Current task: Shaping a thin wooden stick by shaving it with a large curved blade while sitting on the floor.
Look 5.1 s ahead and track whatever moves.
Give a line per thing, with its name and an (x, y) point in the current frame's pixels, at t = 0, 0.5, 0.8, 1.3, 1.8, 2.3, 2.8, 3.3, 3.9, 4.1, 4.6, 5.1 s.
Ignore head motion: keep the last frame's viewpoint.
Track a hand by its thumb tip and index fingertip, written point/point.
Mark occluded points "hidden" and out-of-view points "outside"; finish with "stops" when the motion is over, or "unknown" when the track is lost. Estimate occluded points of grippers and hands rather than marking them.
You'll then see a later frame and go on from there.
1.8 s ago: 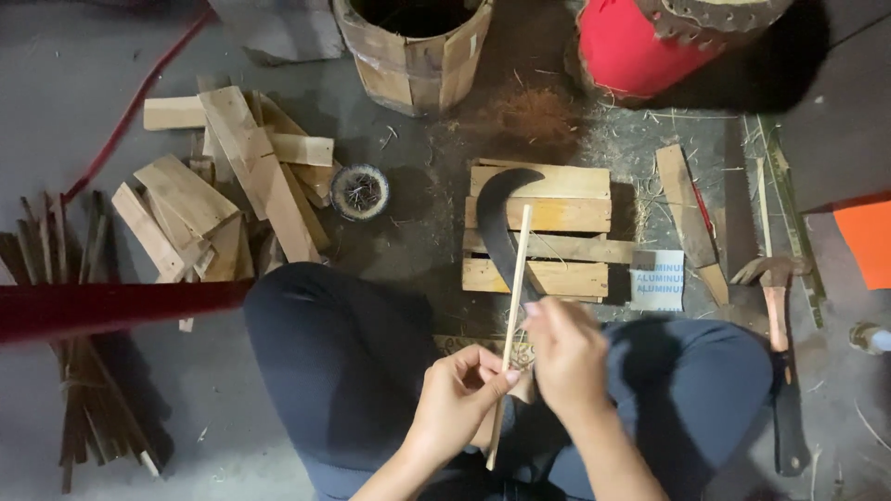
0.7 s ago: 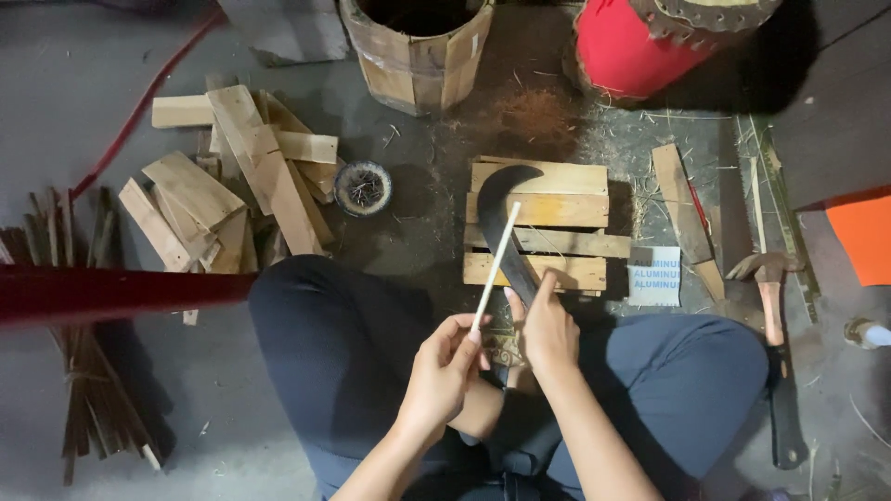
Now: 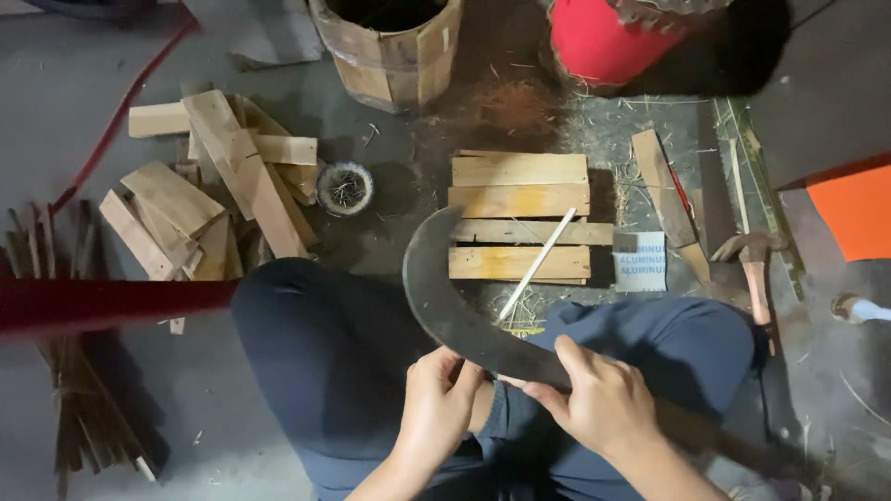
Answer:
thin wooden stick: (504, 315) (492, 325) (485, 327) (505, 321) (502, 314) (493, 318) (500, 319) (505, 309) (505, 317) (505, 314) (491, 317) (489, 325)
large curved blade with wooden handle: (557, 370) (613, 332) (772, 274) (620, 370) (578, 409) (599, 399) (754, 285) (599, 390) (580, 410) (582, 412) (596, 412) (852, 231)
left hand: (483, 353)/(491, 366) (469, 373)/(480, 368) (457, 373)/(476, 362) (476, 369)/(487, 351) (467, 376)/(471, 383) (455, 386)/(459, 392) (467, 374)/(480, 343) (469, 370)/(473, 375) (462, 381)/(460, 396) (462, 384)/(460, 403) (448, 384)/(448, 407) (449, 381)/(465, 365)
right hand: (533, 386)/(563, 348) (595, 332)/(626, 310) (764, 241)/(746, 289) (582, 366)/(605, 332) (529, 396)/(565, 356) (551, 376)/(583, 337) (738, 271)/(740, 293) (559, 381)/(591, 338) (543, 392)/(574, 348) (539, 393)/(573, 349) (525, 390)/(566, 345) (836, 231)/(819, 291)

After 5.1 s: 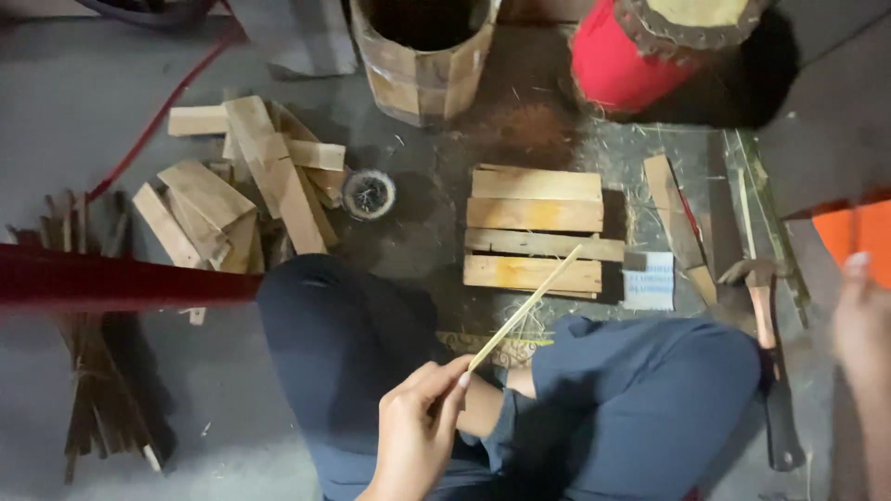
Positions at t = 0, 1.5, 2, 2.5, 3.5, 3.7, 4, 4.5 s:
thin wooden stick: (505, 330) (509, 334) (523, 324) (519, 320) (511, 333) stops
large curved blade with wooden handle: (858, 264) (790, 311) (582, 374) (555, 378) (627, 357) (577, 367) (574, 367) (846, 346)
left hand: (464, 380)/(480, 367) (461, 379)/(475, 368) (478, 372)/(484, 374) (466, 377)/(468, 388) (465, 381)/(476, 367) (459, 381)/(472, 366) (463, 386)/(470, 371) (460, 385)/(471, 376)
right hand: (844, 269)/(827, 327) (791, 307)/(779, 357) (563, 395)/(596, 357) (528, 396)/(573, 367) (615, 372)/(641, 350) (554, 382)/(591, 346) (552, 383)/(593, 352) (838, 335)/(831, 367)

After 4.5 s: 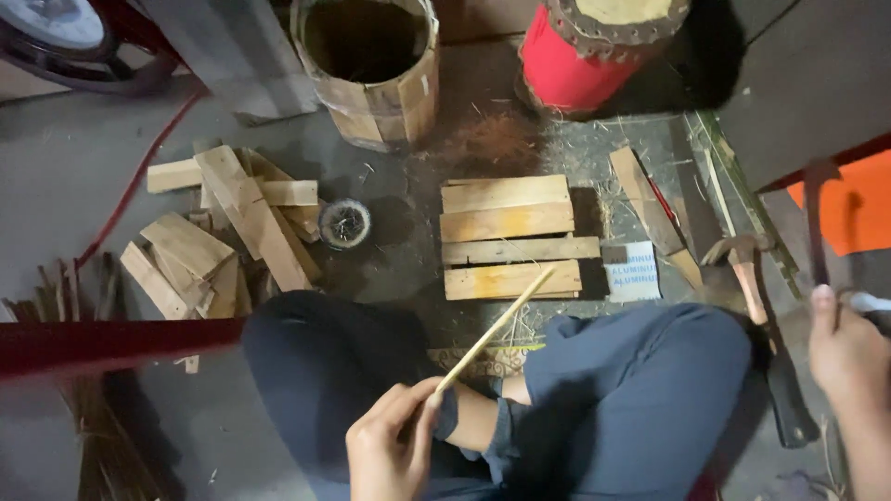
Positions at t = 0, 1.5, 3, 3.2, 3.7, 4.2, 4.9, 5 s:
thin wooden stick: (482, 342) (497, 337) (477, 313) (447, 300) (449, 280) (665, 254) (791, 247) (791, 247)
large curved blade with wooden handle: (827, 299) (730, 320) (542, 328) (538, 328) (545, 339) stops
left hand: (434, 397)/(446, 386) (455, 381)/(467, 371) (458, 353)/(468, 345) (451, 320)/(458, 314) (453, 279)/(449, 280) (481, 325)/(480, 311) (499, 367)/(498, 356) (495, 367)/(495, 354)
right hand: (817, 289)/(818, 322) (728, 324)/(724, 345) (520, 304)/(540, 332) (518, 313)/(542, 332) (538, 350)/(524, 345) (698, 325)/(689, 322) (722, 328)/(742, 312) (712, 329)/(735, 312)

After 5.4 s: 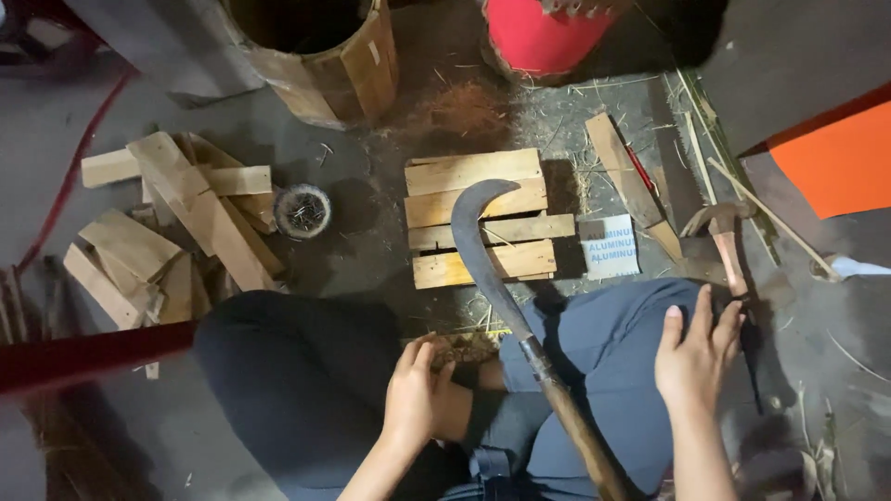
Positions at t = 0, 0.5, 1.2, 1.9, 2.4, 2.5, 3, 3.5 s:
large curved blade with wooden handle: (525, 335) (525, 335) (525, 334) (520, 348) (537, 384) (539, 390) (538, 383) (553, 332)
left hand: (449, 366)/(445, 349) (473, 390)/(463, 369) (522, 347)/(514, 334) (531, 355)/(521, 360) (540, 388)/(537, 374) (537, 390)/(535, 371) (531, 383)/(527, 375) (556, 339)/(549, 336)
right hand: (675, 311)/(708, 289) (620, 324)/(652, 289) (509, 247)/(514, 243) (857, 308)/(881, 327) (494, 254)/(491, 238) (477, 249)/(477, 241) (745, 254)/(727, 265) (602, 346)/(598, 336)

